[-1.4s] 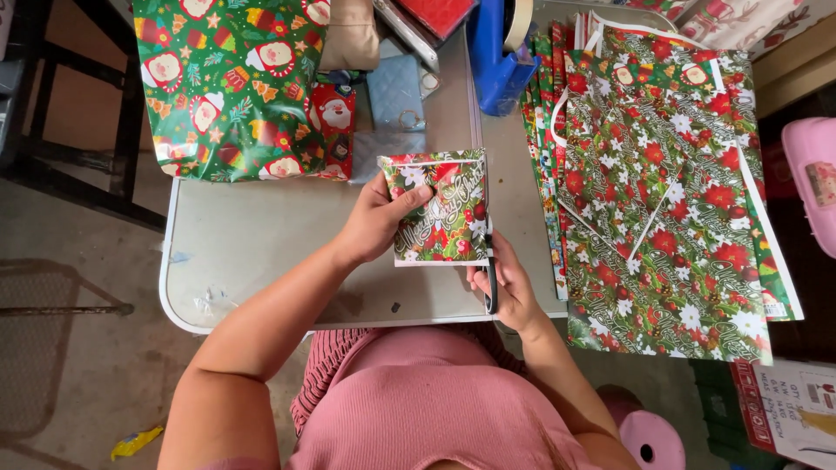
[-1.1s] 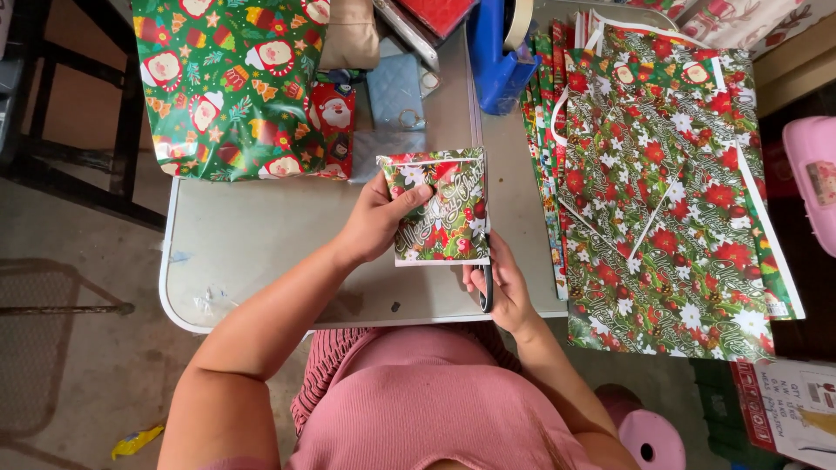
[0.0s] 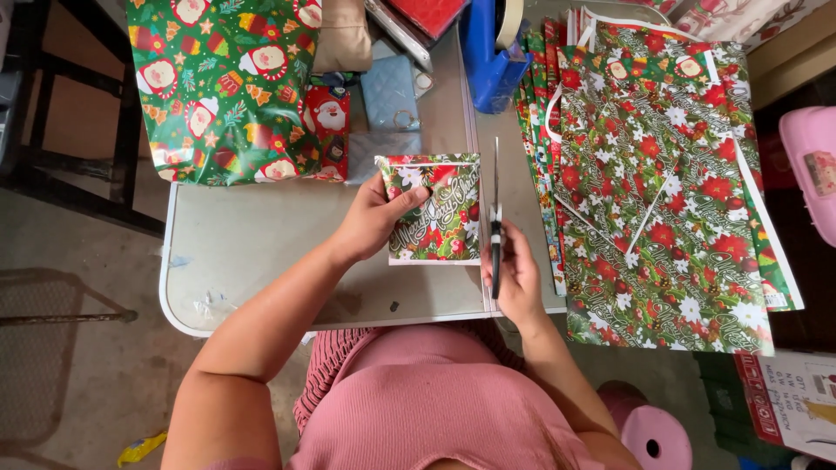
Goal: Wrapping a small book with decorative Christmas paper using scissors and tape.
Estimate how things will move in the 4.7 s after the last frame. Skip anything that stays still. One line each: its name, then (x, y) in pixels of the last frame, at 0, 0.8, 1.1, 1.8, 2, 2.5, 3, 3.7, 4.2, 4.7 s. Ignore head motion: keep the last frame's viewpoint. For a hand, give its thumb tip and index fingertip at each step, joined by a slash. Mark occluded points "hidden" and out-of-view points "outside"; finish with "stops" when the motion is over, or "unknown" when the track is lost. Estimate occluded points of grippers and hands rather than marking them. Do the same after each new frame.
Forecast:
small book wrapped in floral Christmas paper: (432, 210) (434, 255) (430, 273) (446, 186) (431, 169) (419, 145) (417, 138) (418, 144) stops
black and white handled scissors: (496, 222) (511, 234) (511, 234) (511, 234) (509, 233) (508, 232) (497, 252) (483, 253) stops
left hand: (432, 190)/(427, 180) (453, 230)/(445, 231) (454, 255)/(442, 247) (462, 224)/(461, 198) (438, 202)/(436, 188) (409, 174)/(365, 113) (404, 173)/(379, 113) (408, 175)/(387, 114) stops
right hand: (488, 258)/(496, 225) (500, 236)/(495, 226) (468, 248)/(461, 218) (482, 214)/(491, 201) (511, 216)/(510, 220) (514, 274)/(529, 246) (509, 308)/(490, 247) (484, 299)/(474, 252) (486, 299)/(465, 274) (480, 300)/(473, 254)

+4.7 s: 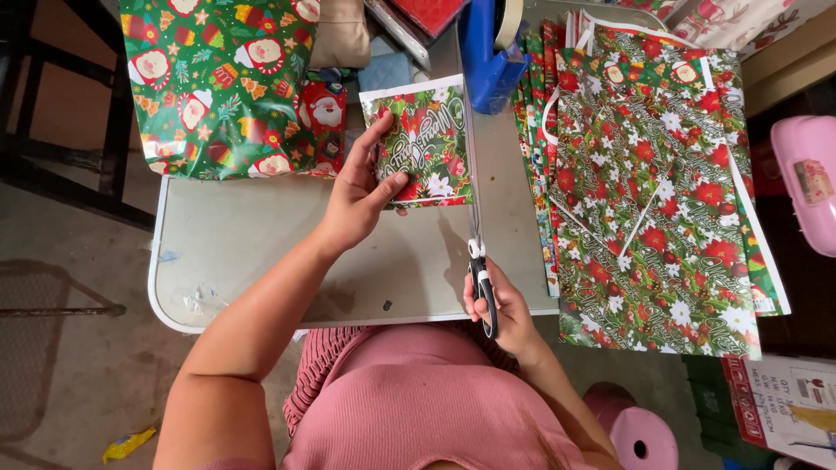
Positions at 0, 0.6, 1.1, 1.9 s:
small book wrapped in floral Christmas paper: (417, 144) (415, 143) (449, 178) (472, 202)
black and white handled scissors: (478, 253) (503, 236) (522, 243) (522, 243)
left hand: (400, 174)/(384, 115) (403, 172)/(383, 111) (433, 210)/(419, 141) (440, 216)/(442, 187)
right hand: (475, 300)/(469, 254) (492, 274)/(511, 237) (504, 228)/(485, 238) (473, 229)/(472, 225)

